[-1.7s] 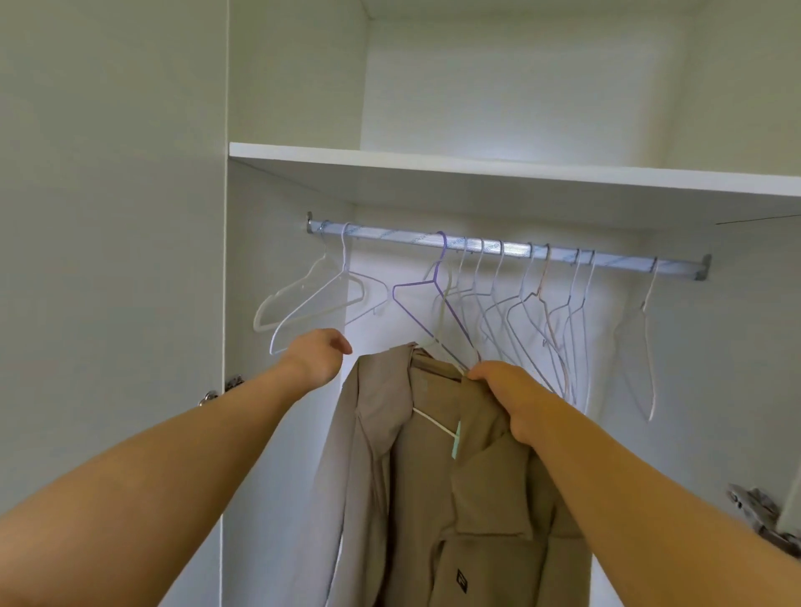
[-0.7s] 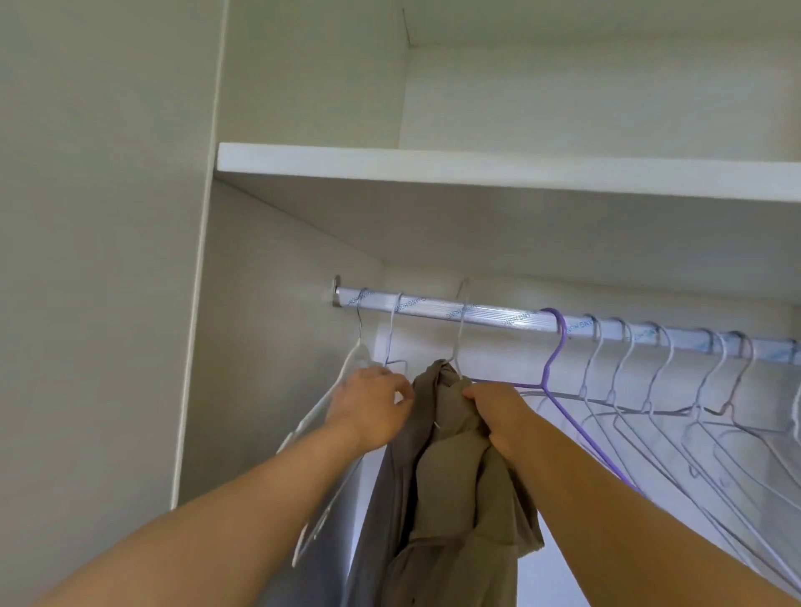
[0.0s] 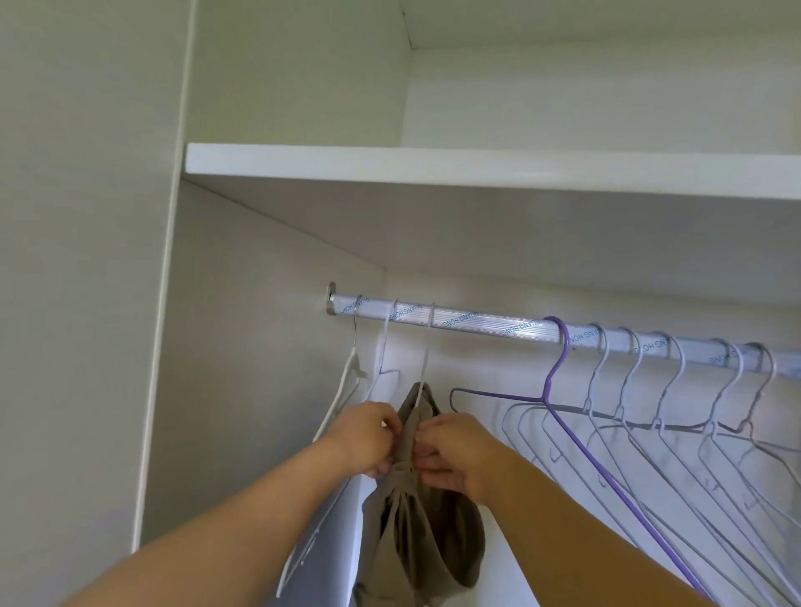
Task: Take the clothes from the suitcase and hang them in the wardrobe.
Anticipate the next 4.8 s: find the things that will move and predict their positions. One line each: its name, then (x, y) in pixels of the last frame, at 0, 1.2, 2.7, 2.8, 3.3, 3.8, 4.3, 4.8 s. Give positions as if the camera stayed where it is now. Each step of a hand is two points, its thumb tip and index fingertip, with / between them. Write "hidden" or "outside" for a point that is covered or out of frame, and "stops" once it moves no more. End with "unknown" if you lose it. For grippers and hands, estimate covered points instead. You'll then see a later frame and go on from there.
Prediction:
beige hooded jacket on white hanger: (416, 519) outside stops
left hand: (382, 432)/(402, 441) outside unknown
right hand: (417, 440)/(409, 439) outside unknown

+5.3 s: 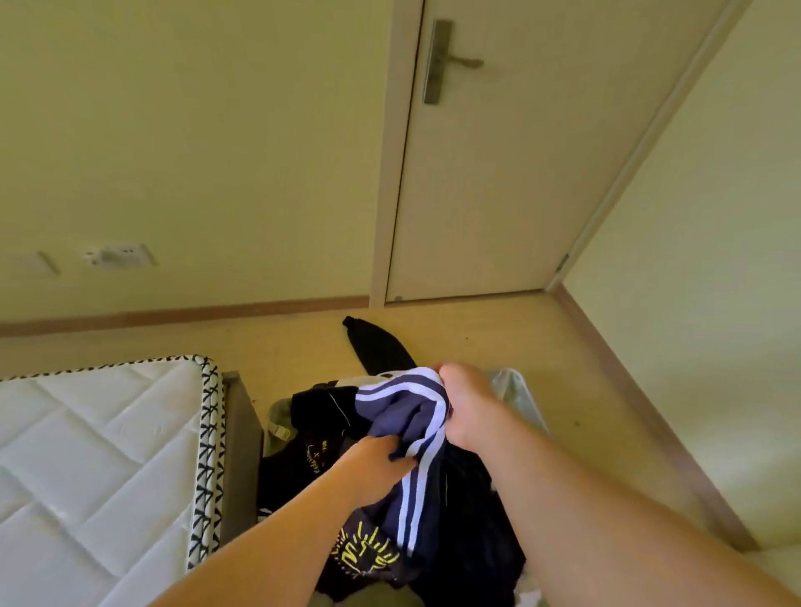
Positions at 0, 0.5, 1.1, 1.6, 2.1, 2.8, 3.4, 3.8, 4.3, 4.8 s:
navy track pants with white stripes: (407, 451) (364, 337) (417, 152) (551, 348) outside hidden hidden hidden hidden hidden
left hand: (415, 456)/(403, 459) (412, 170)/(419, 182) outside (772, 1)/outside unknown
right hand: (429, 373)/(423, 371) (447, 300)/(451, 256) (497, 19)/(482, 55) outside unknown

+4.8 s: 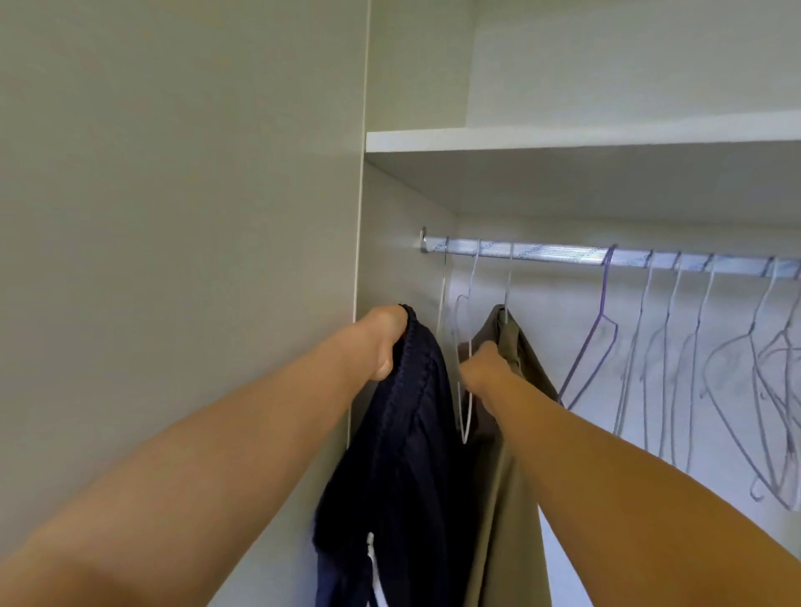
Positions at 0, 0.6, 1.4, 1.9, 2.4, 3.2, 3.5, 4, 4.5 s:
navy track pants with white stripes: (398, 476) (393, 469) (409, 543) outside outside outside outside outside outside
white wire hanger: (464, 344) (459, 341) (521, 335) (593, 433) (640, 526) outside outside outside outside
left hand: (406, 336)/(425, 340) (408, 341)/(424, 345) (439, 357)/(426, 350) (485, 344)/(443, 241) (570, 426)/(569, 435) (513, 440)/(472, 399) (502, 422)/(454, 404) (540, 430)/(488, 395) (756, 496)/(688, 438)
right hand: (464, 370)/(478, 350) (446, 377)/(450, 379) (549, 362)/(549, 375) outside outside outside outside outside outside

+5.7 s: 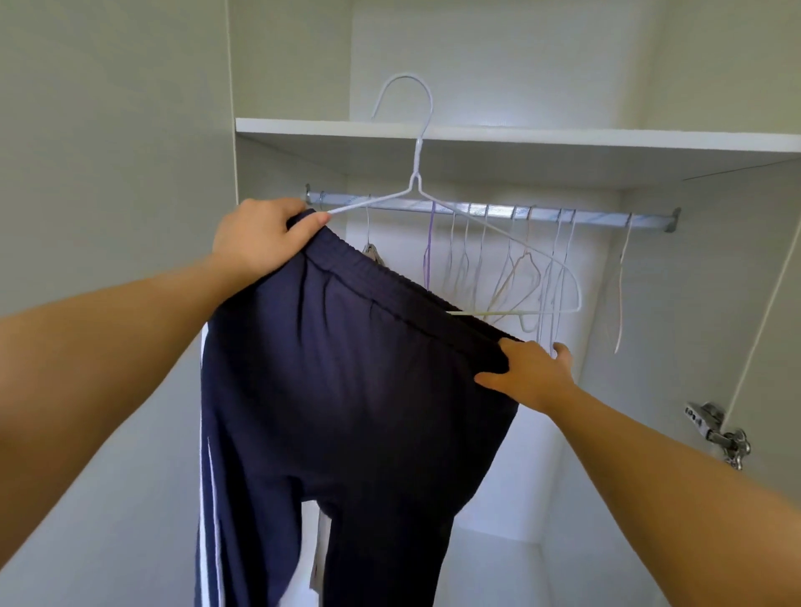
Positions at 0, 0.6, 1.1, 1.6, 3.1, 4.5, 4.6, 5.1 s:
navy track pants with white stripes: (350, 413) (361, 435) (405, 450) (457, 480) (384, 319) (346, 376) stops
white wire hanger: (419, 244) (412, 308) (435, 305) (423, 376) (369, 237) (354, 255) (354, 255) hidden
left hand: (323, 208)/(301, 232) (320, 293)/(294, 287) (356, 292)/(335, 300) (340, 326)/(336, 327) (325, 248)/(330, 243) (229, 414)/(232, 404) (184, 469)/(191, 460) outside
right hand: (475, 365)/(496, 363) (524, 375)/(537, 368) (455, 315)/(490, 346) (461, 397)/(468, 405) (382, 261)/(378, 261) (265, 425)/(275, 424) (224, 472)/(233, 475) outside

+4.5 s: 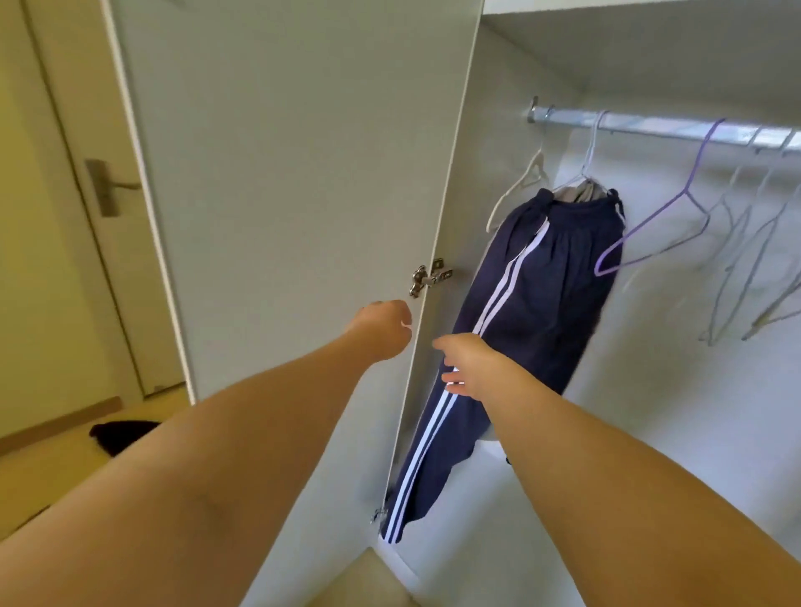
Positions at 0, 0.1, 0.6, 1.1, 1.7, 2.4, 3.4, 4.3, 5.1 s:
navy velvet top with pocket: hidden hidden (206, 530) (206, 530) (206, 530) (221, 533) (198, 546) (156, 535) (138, 530)
left hand: (403, 323)/(406, 315) (359, 357)/(365, 351) (82, 479)/(103, 483) outside (74, 567)/(88, 562) outside (131, 558)/(149, 555) (72, 446)/(107, 425) (42, 347)/(31, 334)
right hand: (432, 345)/(439, 348) (388, 373)/(394, 378) (96, 539)/(103, 557) (48, 526)/(31, 522) (162, 562)/(150, 563) (210, 576)/(230, 546) (209, 506)/(232, 537) (85, 448)/(76, 438) (38, 366)/(52, 352)

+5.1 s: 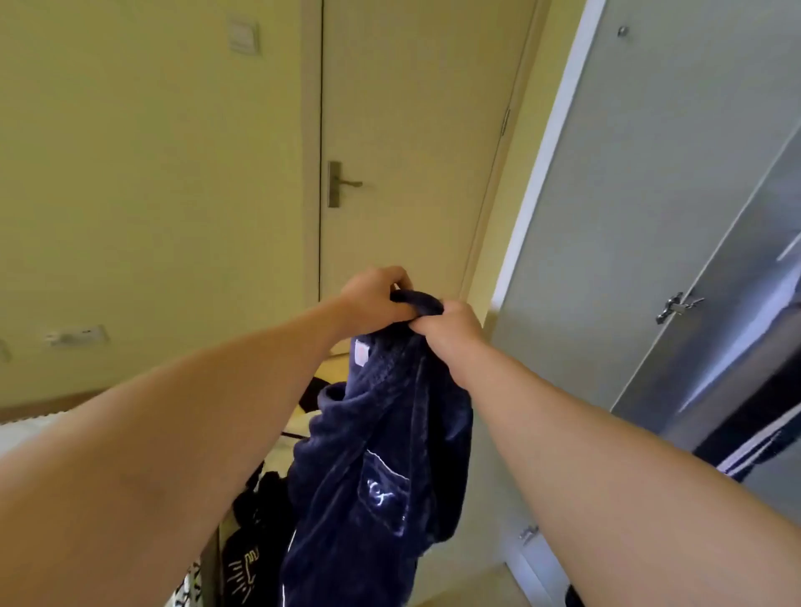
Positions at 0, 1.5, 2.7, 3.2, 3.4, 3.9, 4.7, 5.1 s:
navy velvet top with pocket: (376, 463) (780, 488) (791, 353) (785, 430) (750, 470) (711, 479) (754, 450) (785, 477)
left hand: (416, 307)/(412, 296) outside outside outside outside outside outside outside
right hand: (410, 321)/(409, 312) outside outside outside outside outside outside outside

